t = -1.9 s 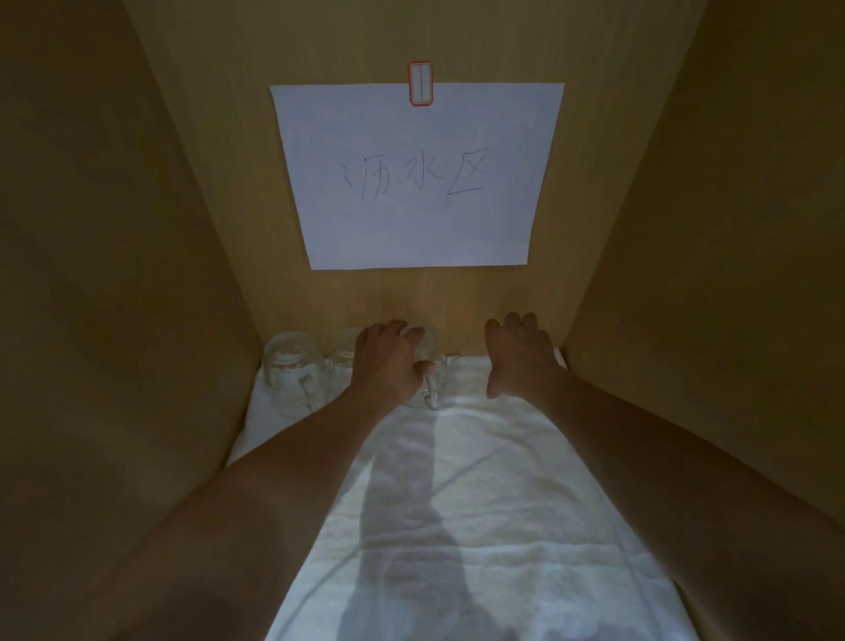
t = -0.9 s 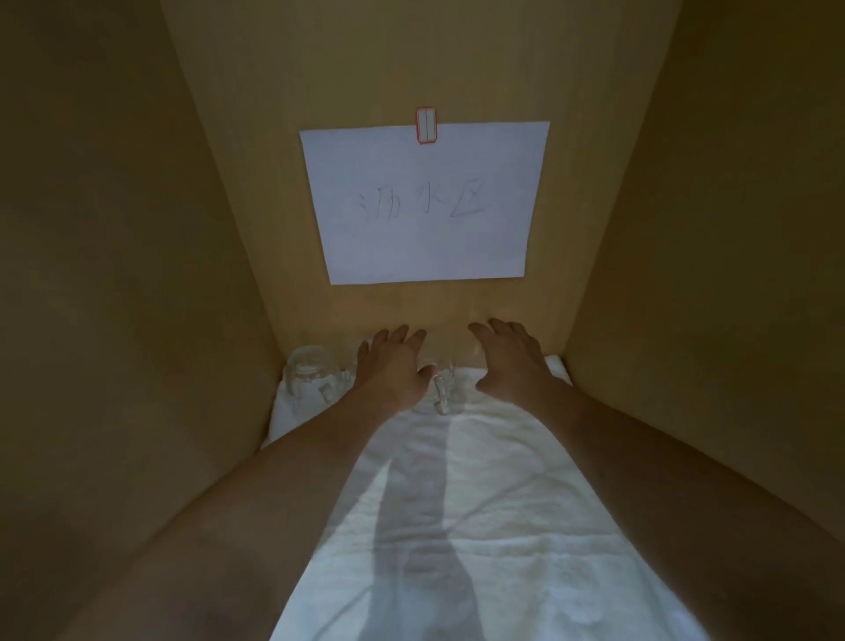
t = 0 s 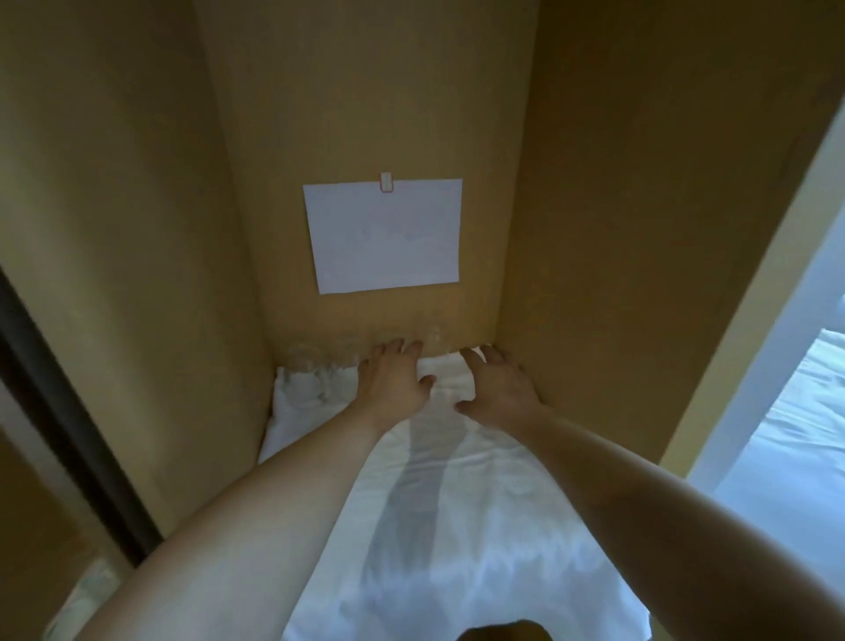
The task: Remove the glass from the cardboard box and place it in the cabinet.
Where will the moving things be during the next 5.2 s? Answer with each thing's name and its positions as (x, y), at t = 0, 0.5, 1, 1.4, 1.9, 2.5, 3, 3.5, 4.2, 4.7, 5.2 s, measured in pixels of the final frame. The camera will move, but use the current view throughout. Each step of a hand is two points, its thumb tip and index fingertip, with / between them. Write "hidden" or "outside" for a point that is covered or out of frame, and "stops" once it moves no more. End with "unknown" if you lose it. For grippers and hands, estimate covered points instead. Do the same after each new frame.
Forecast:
dimpled glass mug with handle: hidden hidden hidden hidden hidden hidden (211, 612) (211, 612) (211, 612) (211, 612) (199, 625)
left hand: (432, 374)/(417, 342) (482, 475)/(449, 426) (409, 623)/(366, 545) outside outside outside outside outside outside outside outside
right hand: (454, 403)/(465, 347) (514, 499)/(519, 418) outside/(451, 526) outside/(298, 608) outside outside outside outside outside outside outside

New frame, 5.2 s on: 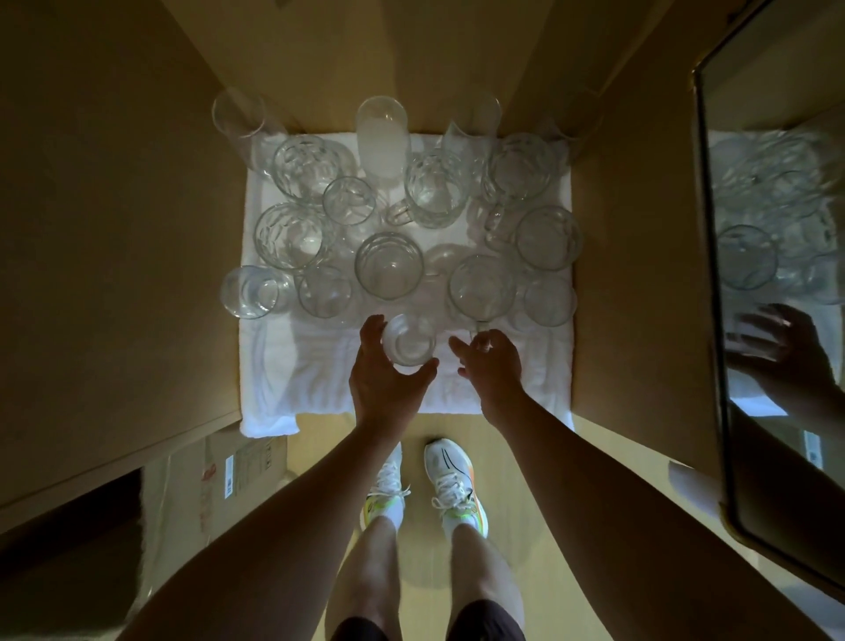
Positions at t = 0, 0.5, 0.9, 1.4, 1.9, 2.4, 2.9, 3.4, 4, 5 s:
smooth clear glass tumbler: (409, 340) (394, 360) (333, 371) hidden hidden hidden hidden hidden hidden hidden
dimpled glass mug with handle: (481, 291) (481, 350) (497, 333) hidden hidden hidden hidden hidden hidden hidden
left hand: (438, 362)/(383, 320) (430, 395)/(371, 343) (420, 458)/(285, 358) unknown
right hand: (449, 339)/(466, 347) (462, 384)/(483, 410) (470, 377)/(503, 430) unknown

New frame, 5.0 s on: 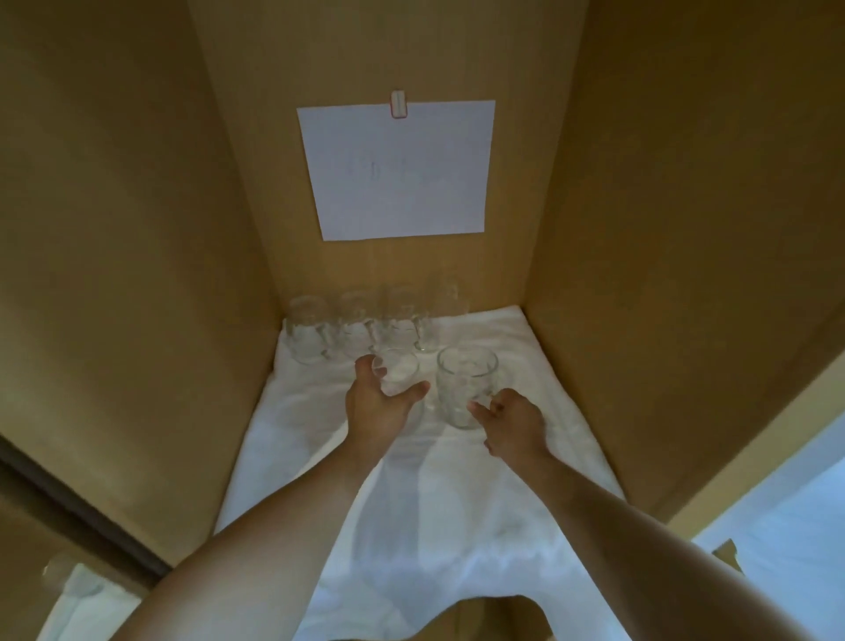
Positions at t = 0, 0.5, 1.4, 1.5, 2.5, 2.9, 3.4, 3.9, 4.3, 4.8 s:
smooth clear glass tumbler: (399, 385) (400, 374) (409, 365) (411, 362) (433, 349) (432, 348) (432, 349) (411, 343) (383, 364) (350, 339)
dimpled glass mug with handle: (466, 386) (462, 382) (478, 368) (478, 366) (497, 325) (490, 314) stops
left hand: (429, 382)/(382, 360) (426, 374)/(387, 353) (436, 358)/(396, 342) (439, 356)/(399, 339) (458, 348)/(423, 325) (456, 348)/(422, 325) (458, 352)/(423, 327) (444, 340)/(406, 323) (392, 357)/(349, 332) (335, 418)/(290, 387)
right hand: (466, 403)/(490, 415) (475, 364)/(485, 397) (482, 339)/(504, 348) (457, 345)/(503, 339) (474, 334)/(505, 301) (472, 322)/(502, 285) (483, 325)/(525, 302) (468, 346)/(461, 373) (403, 346)/(385, 360) (328, 351)/(348, 310)

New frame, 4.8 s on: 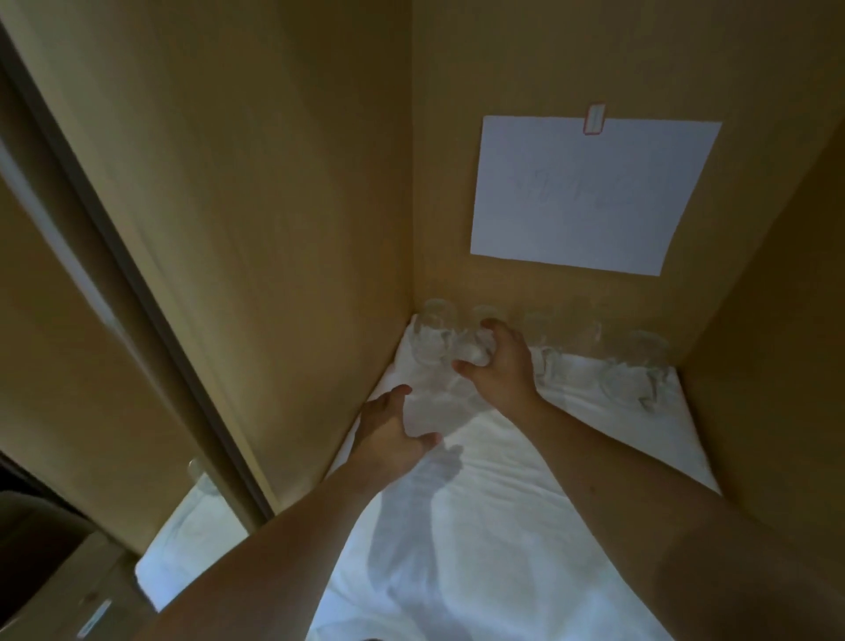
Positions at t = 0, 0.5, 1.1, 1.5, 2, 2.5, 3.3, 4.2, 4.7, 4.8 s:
smooth clear glass tumbler: (473, 354) (419, 355) (427, 352) (427, 352) (427, 352) (427, 352) (427, 352) hidden hidden hidden
left hand: (441, 432)/(406, 386) (433, 443)/(406, 397) (440, 437)/(412, 391) (460, 423)/(441, 371) (490, 471)/(481, 408) (493, 573)/(474, 474) outside outside (78, 558)/(93, 505) (108, 536)/(118, 489)
right hand: (450, 363)/(480, 325) (412, 367)/(421, 319) (426, 376)/(447, 320) (485, 405)/(514, 353) (537, 496)/(581, 434) (550, 610)/(600, 516) outside outside/(100, 577) (112, 582)/(174, 530) (138, 562)/(196, 516)

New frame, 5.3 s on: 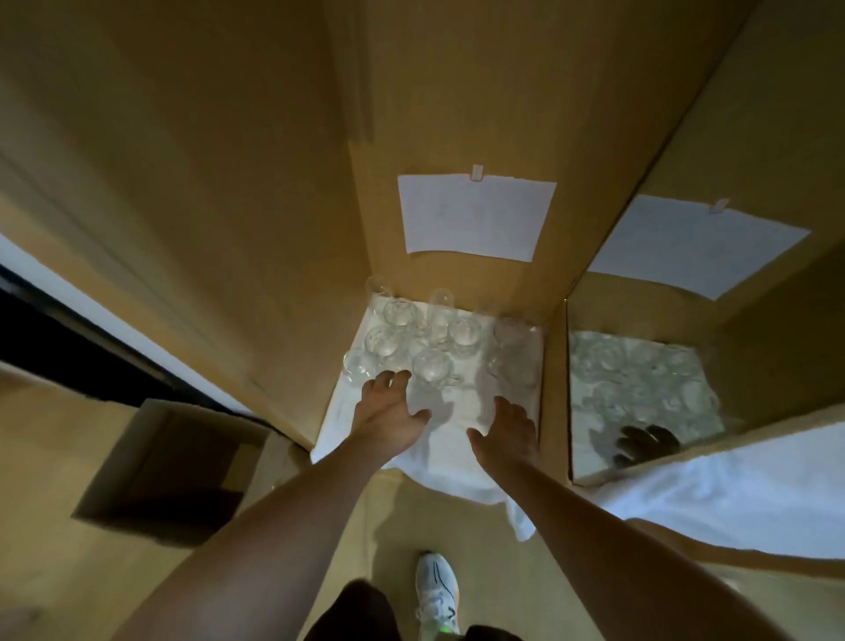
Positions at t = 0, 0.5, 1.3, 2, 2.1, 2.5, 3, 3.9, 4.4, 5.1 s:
dimpled glass mug with handle: (432, 369) (432, 369) (432, 369) (437, 377) (439, 377) (442, 346) (430, 265) (257, 191) (252, 453) hidden
smooth clear glass tumbler: hidden (511, 400) (511, 400) (511, 406) (508, 403) (508, 362) (521, 270) (517, 176) hidden hidden
left hand: (430, 409)/(405, 370) (442, 395)/(428, 363) (437, 390)/(450, 351) (428, 386)/(449, 360) (433, 388)/(453, 357) (450, 373)/(448, 320) (447, 301)/(419, 242) (271, 204)/(224, 40) unknown
right hand: (469, 423)/(500, 395) (475, 420)/(509, 412) (488, 402)/(532, 420) (486, 404)/(525, 414) (484, 403)/(524, 413) (481, 371)/(518, 370) (483, 280)/(531, 275) (428, 112)/(638, 62) unknown

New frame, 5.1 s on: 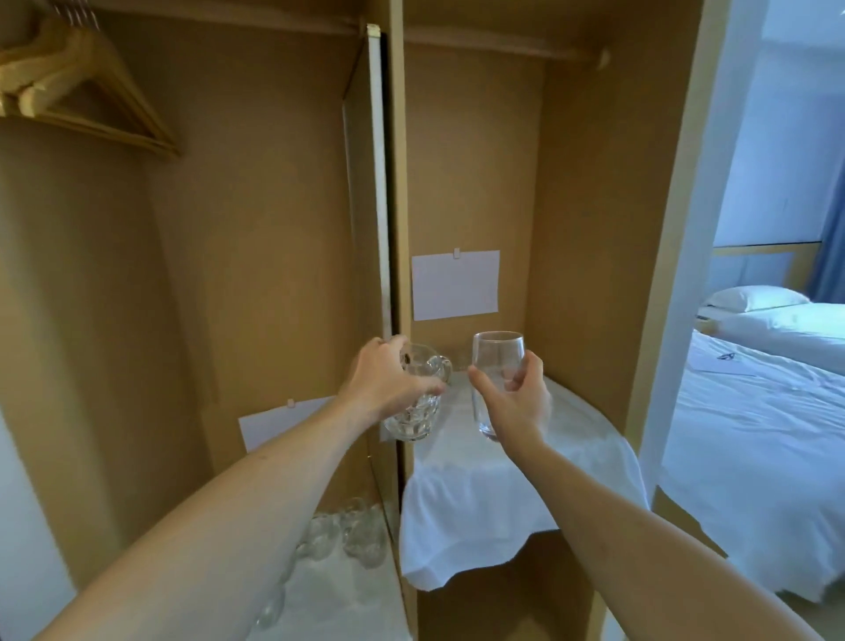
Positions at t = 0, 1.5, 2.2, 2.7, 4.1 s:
dimpled glass mug with handle: (415, 393) (488, 397) (482, 393) (485, 384) (469, 394)
smooth clear glass tumbler: (498, 383) (540, 387) (523, 384) (517, 392) (517, 391)
left hand: (451, 386)/(410, 344) (512, 397)/(475, 371) (501, 394)/(462, 376) (512, 383)/(456, 375) (461, 394)/(476, 376)
right hand: (471, 366)/(510, 358) (522, 376)/(547, 371) (509, 389)/(525, 377) (504, 410)/(524, 386) (503, 408)/(523, 386)

